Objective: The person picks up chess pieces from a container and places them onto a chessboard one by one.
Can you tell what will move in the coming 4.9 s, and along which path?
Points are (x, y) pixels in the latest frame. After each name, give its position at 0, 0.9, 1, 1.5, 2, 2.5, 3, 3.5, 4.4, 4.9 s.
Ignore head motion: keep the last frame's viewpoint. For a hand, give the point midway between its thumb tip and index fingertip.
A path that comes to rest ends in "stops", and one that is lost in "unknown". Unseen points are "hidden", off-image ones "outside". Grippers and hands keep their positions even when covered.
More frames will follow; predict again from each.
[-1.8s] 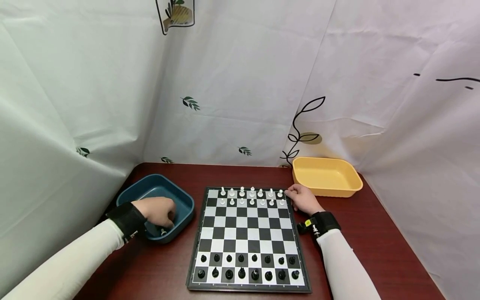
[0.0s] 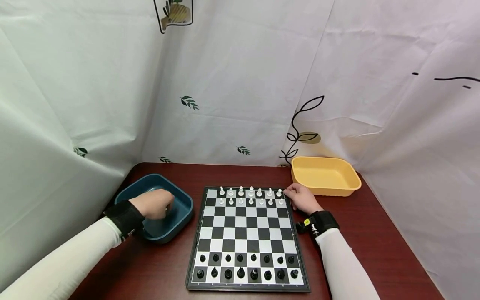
left hand: (163, 214) (207, 194) (209, 196) (212, 199) (209, 198) (210, 198) (211, 191) (181, 186) (147, 208) (159, 228)

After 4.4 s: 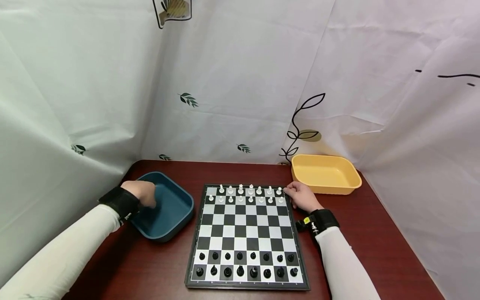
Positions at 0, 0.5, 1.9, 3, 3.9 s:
white chess rook: hidden hidden hidden (186, 176) (200, 176)
left hand: (146, 206) (158, 226) (182, 215) (187, 178) (202, 179)

